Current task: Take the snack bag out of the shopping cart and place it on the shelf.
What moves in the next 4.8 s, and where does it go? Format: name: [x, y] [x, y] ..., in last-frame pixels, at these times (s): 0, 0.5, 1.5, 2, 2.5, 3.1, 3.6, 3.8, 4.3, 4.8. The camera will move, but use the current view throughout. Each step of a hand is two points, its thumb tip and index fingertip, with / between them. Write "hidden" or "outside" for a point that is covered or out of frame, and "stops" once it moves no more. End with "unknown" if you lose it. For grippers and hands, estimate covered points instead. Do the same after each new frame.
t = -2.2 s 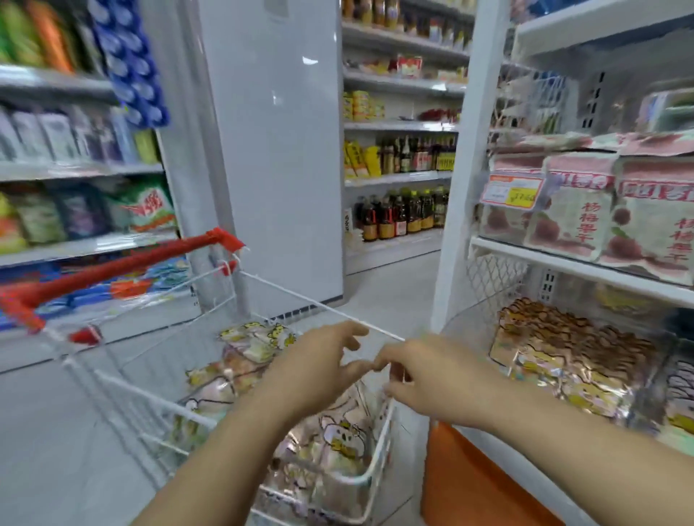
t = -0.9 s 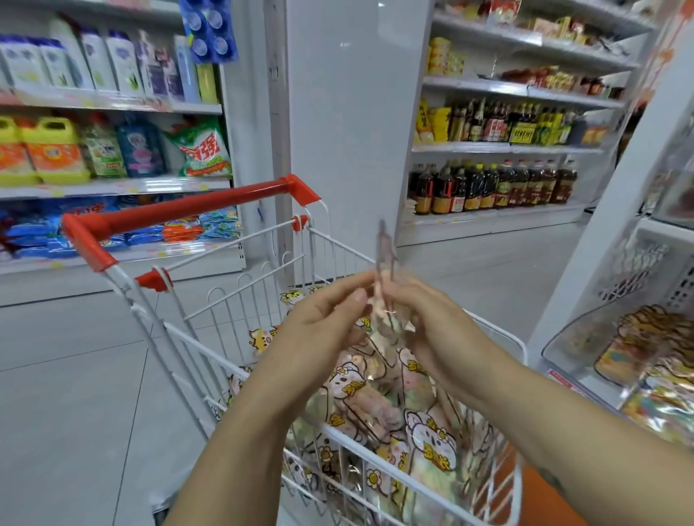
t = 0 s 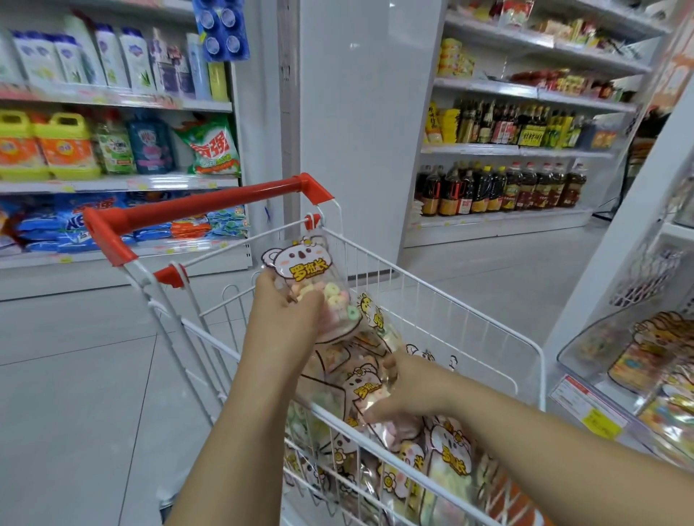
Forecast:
koala candy bag, pastel rings: [314, 291] [341, 292] [348, 291] [319, 267] [362, 282] [355, 265] outside outside outside outside
koala candy bag, pink rings: [377, 405] [412, 310] [390, 311] [368, 295] [394, 294] [400, 280] outside outside outside outside
koala candy bag, green and yellow rings: [448, 472] [448, 472] [447, 468] [418, 370] [421, 335] [434, 307] outside outside outside outside
koala candy bag, multicolour rings: hidden hidden [426, 377] [479, 386] [486, 352] [533, 342] outside outside outside outside
left hand: [319, 289]/[307, 262] [336, 280]/[337, 264] [395, 316]/[334, 235] [367, 305]/[369, 266] [439, 337]/[395, 296] [450, 317]/[402, 282] outside outside outside outside
right hand: [359, 421]/[381, 367] [423, 316]/[405, 301] [436, 435]/[434, 425] [428, 320]/[443, 338] [420, 271]/[454, 294] [543, 323]/[540, 301] outside outside outside outside

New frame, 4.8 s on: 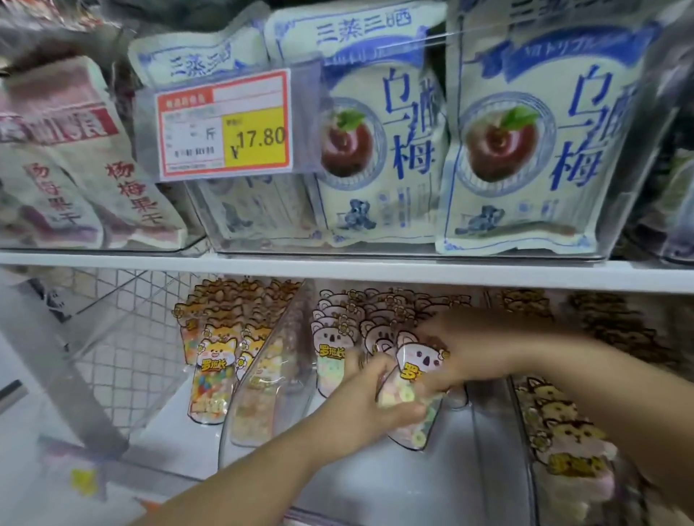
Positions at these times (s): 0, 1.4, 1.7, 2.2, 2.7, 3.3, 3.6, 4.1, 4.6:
koala candy bag, pastel rings: [377, 347] [339, 352] [331, 359] [329, 358] [325, 352] [323, 354] [330, 363] [330, 363] hidden
koala candy bag, pink rings: [390, 363] [378, 377] [390, 385] [389, 381] [388, 376] [380, 377] [370, 388] outside hidden
koala candy bag, green and yellow rings: [414, 390] [441, 384] [444, 386] [444, 391] [442, 386] [441, 371] [434, 363] hidden hidden
left hand: [425, 415]/[404, 388] [344, 396]/[344, 329] [404, 411]/[364, 332] [386, 403]/[382, 329] [411, 397]/[377, 316] [365, 402]/[362, 357] [368, 422]/[366, 373] outside outside
right hand: [409, 391]/[429, 363] [456, 358]/[455, 357] [451, 361]/[419, 314] [444, 378]/[438, 353] [435, 374]/[439, 321] [453, 425]/[426, 406] [414, 422]/[401, 406] outside outside

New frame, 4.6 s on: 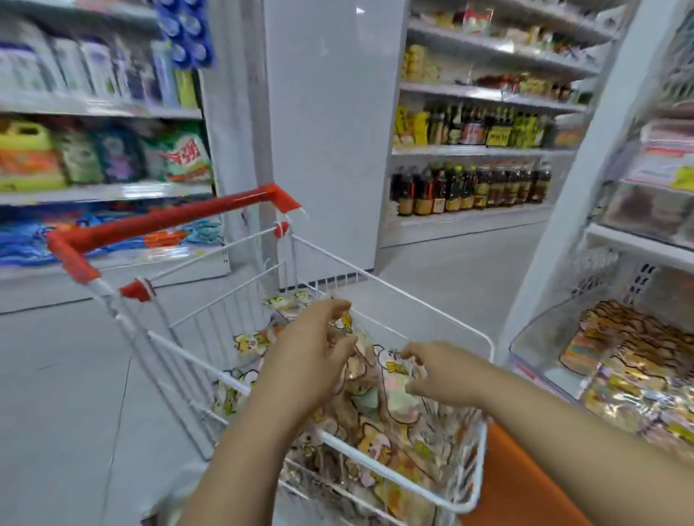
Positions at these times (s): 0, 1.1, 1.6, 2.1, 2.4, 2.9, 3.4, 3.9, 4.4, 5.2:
koala candy bag, pink and green rings: [398, 385] [392, 333] [408, 316] [432, 339] [396, 331] [324, 297] [316, 295] [363, 312] [493, 330] outside
koala candy bag, pink and yellow rings: hidden [401, 380] [454, 365] [448, 331] [433, 338] [361, 308] [349, 307] [388, 330] [510, 351] outside
koala candy bag, green rings: hidden hidden hidden hidden hidden hidden [424, 410] [441, 348] [584, 386] outside
left hand: [354, 334]/[351, 299] [412, 361]/[388, 302] [407, 343]/[422, 328] [464, 364]/[430, 331] [443, 365]/[428, 330] [364, 325]/[312, 270] [350, 326]/[308, 267] [388, 344]/[358, 286] [527, 381]/[509, 329] outside
right hand: [405, 389]/[399, 355] [400, 345]/[402, 284] [444, 340]/[454, 294] [455, 307]/[459, 298] [421, 335]/[429, 303] [452, 395]/[418, 381] [416, 385]/[438, 387] [424, 305]/[422, 304] [528, 318]/[534, 298] outside

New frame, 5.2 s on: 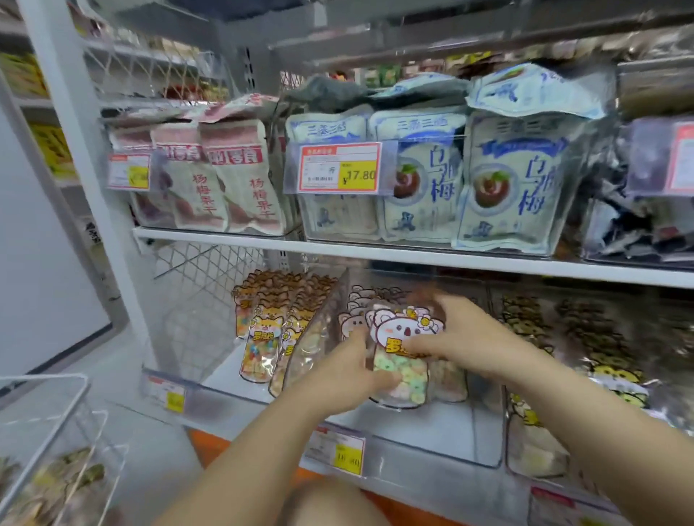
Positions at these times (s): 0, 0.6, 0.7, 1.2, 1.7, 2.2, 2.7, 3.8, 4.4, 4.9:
koala candy bag, pink and green rings: [380, 331] [436, 348] stops
koala candy bag, pink and yellow rings: [388, 342] [439, 363] stops
koala candy bag, green rings: [403, 356] [441, 410] [446, 413] [447, 414] [444, 423] stops
giraffe marshmallow bag, pink and green: hidden hidden hidden hidden hidden hidden [49, 486] outside outside outside
left hand: [397, 374]/[382, 341] [436, 430]/[403, 374] [437, 428]/[415, 385] [428, 405]/[416, 379] [123, 422]/[126, 378] outside outside outside outside outside
right hand: [399, 356]/[402, 319] [456, 386]/[445, 346] [457, 382]/[444, 346] [440, 367]/[429, 332] [172, 417]/[176, 393] [61, 443]/[22, 458] [52, 477]/[33, 483] outside outside outside

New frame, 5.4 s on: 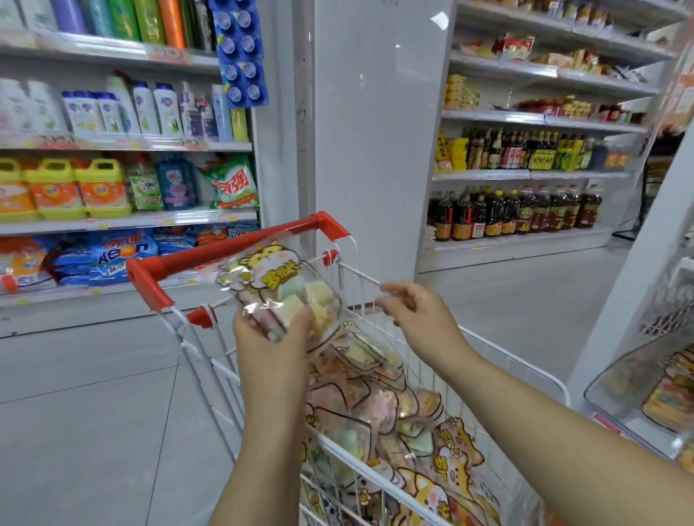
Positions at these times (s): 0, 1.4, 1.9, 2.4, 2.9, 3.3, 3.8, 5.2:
giraffe marshmallow bag, pink and green: [258, 298] [253, 303] [465, 356] outside outside outside hidden hidden
giraffe marshmallow bag, yellow and green: [295, 293] [300, 298] [503, 368] outside outside hidden hidden hidden
giraffe marshmallow bag, mixed pastel: [367, 352] [380, 337] [543, 341] outside outside hidden hidden hidden
left hand: [313, 307]/[280, 293] [300, 306]/[263, 290] [549, 378]/[482, 349] outside outside unknown
right hand: [381, 300]/[376, 289] [406, 323]/[387, 319] [590, 395]/[564, 350] outside outside unknown

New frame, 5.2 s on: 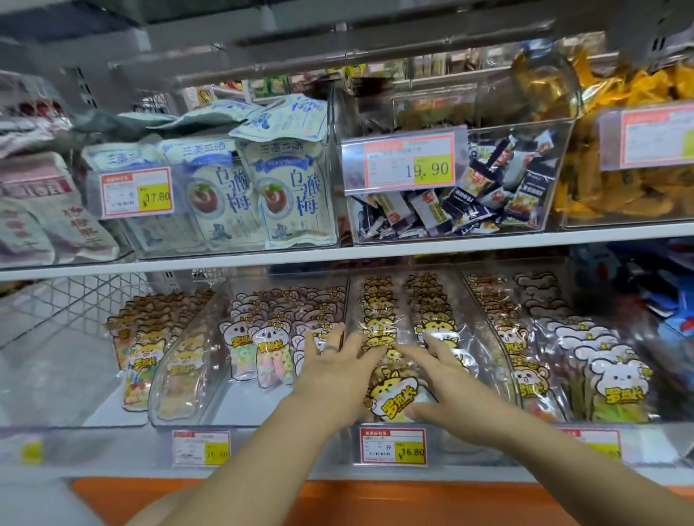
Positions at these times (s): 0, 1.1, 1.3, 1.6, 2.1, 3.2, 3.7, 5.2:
giraffe marshmallow bag, mixed pastel: [390, 377] [397, 381] [446, 367] [446, 364] [444, 377] [442, 355] [442, 355] hidden
left hand: [370, 411]/[383, 339] [399, 388]/[393, 362] [396, 405]/[390, 360] [393, 409]/[390, 364] [396, 411]/[391, 364] [391, 412]/[381, 379] [376, 417]/[374, 373] outside
right hand: [400, 414]/[390, 345] [408, 410]/[425, 408] [423, 385]/[425, 370] [449, 411]/[431, 348] [433, 364]/[417, 322] [394, 417]/[421, 420] [396, 406]/[425, 404] outside/[9, 480]

